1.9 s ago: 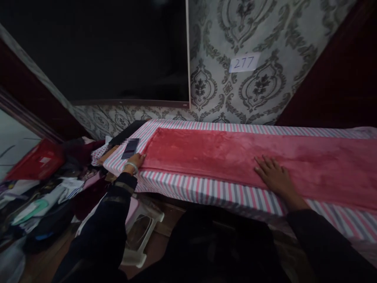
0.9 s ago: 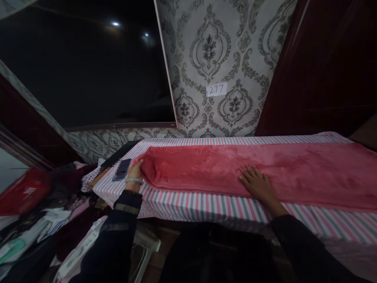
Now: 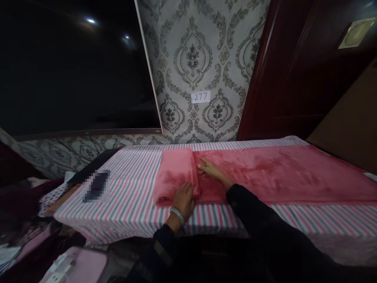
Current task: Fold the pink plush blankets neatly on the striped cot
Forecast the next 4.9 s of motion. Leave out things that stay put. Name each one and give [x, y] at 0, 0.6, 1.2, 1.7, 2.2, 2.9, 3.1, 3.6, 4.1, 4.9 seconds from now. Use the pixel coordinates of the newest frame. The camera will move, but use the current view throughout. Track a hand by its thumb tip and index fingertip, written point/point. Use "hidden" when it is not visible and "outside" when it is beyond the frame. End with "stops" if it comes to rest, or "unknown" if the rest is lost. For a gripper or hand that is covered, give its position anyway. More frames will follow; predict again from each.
pink plush blanket: [253, 175] [260, 173] [265, 175] [263, 174] [257, 174] stops
left hand: [190, 200]/[196, 187] [203, 200]/[208, 185] [208, 200]/[212, 185] [212, 194]/[216, 185] [211, 193]/[214, 185] [167, 201]/[174, 187] [166, 203]/[174, 190] [178, 184]/[179, 173] [187, 192]/[181, 178] [175, 190]/[173, 180]
right hand: [197, 165]/[196, 157] [204, 160]/[200, 151] [206, 162]/[204, 153] [216, 175]/[212, 166] [215, 192]/[205, 175] [223, 191]/[215, 187] [224, 198]/[216, 194] [203, 177]/[206, 163] [197, 186]/[203, 172] [204, 190]/[204, 177]

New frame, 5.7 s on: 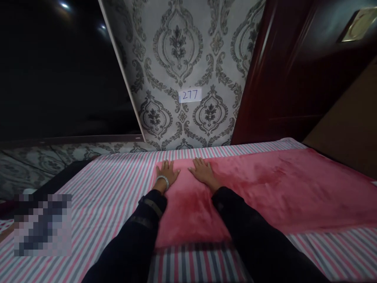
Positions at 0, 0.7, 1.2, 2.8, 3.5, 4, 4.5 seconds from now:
pink plush blanket: [256, 193] [259, 195] [268, 211] [216, 235] [213, 236] [219, 215] [219, 215]
left hand: [178, 168]/[172, 161] [162, 172]/[158, 170] [161, 207]/[162, 202] [123, 182]/[125, 183] [125, 193]/[122, 181] [172, 182]/[171, 172] [169, 178]/[168, 168]
right hand: [188, 167]/[192, 159] [199, 180]/[199, 169] [185, 249]/[178, 217] [138, 244]/[127, 217] [136, 262]/[139, 227] [148, 259]/[154, 225] [223, 212]/[216, 202]

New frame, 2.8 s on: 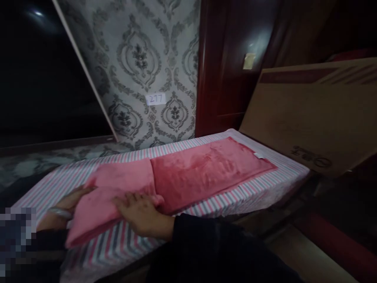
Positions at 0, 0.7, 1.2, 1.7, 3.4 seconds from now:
left hand: [102, 181]/[103, 182] [104, 191]/[99, 183] [149, 174]/[148, 167] [146, 172]/[144, 165] [144, 172]/[143, 165]
right hand: [126, 218]/[113, 200] [125, 235]/[123, 211] [135, 232]/[137, 208] [188, 182]/[183, 177] [254, 149]/[252, 147]

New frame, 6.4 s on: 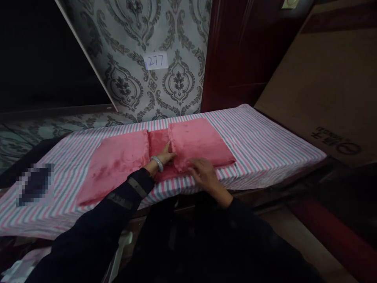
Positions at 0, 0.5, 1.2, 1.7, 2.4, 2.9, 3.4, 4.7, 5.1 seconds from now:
right hand: [189, 167]/[186, 161] [211, 163]/[209, 155] [195, 159]/[194, 150] [174, 137]/[174, 130] [168, 136]/[169, 133] [165, 142]/[164, 135] [174, 156]/[171, 146] [133, 172]/[135, 156] [132, 163]/[134, 157]

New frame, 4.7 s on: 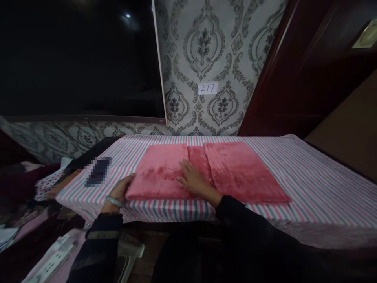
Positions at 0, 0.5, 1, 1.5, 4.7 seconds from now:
pink plush blanket: [201, 169] [201, 167] [211, 163] [230, 168] [199, 173]
left hand: [137, 176]/[139, 175] [145, 159]/[144, 161] [203, 134]/[203, 130] [206, 156]/[202, 151] [177, 165]/[176, 162]
right hand: [176, 180]/[179, 164] [177, 170]/[177, 165] [191, 122]/[189, 129] [261, 160]/[257, 163] [251, 169]/[247, 165]

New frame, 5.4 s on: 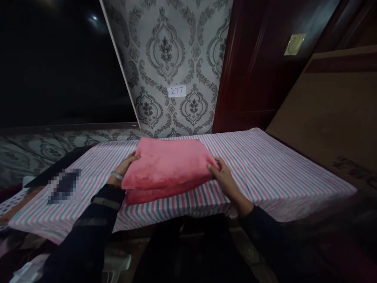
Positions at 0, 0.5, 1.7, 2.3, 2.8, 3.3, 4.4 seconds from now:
pink plush blanket: [169, 167] [170, 173] [173, 180] [176, 179] stops
right hand: [207, 166]/[208, 160] [203, 173]/[203, 166] [183, 157]/[185, 151] [201, 151]/[199, 150] [198, 151]/[196, 153] [198, 151]/[196, 150] [195, 153]/[193, 148]

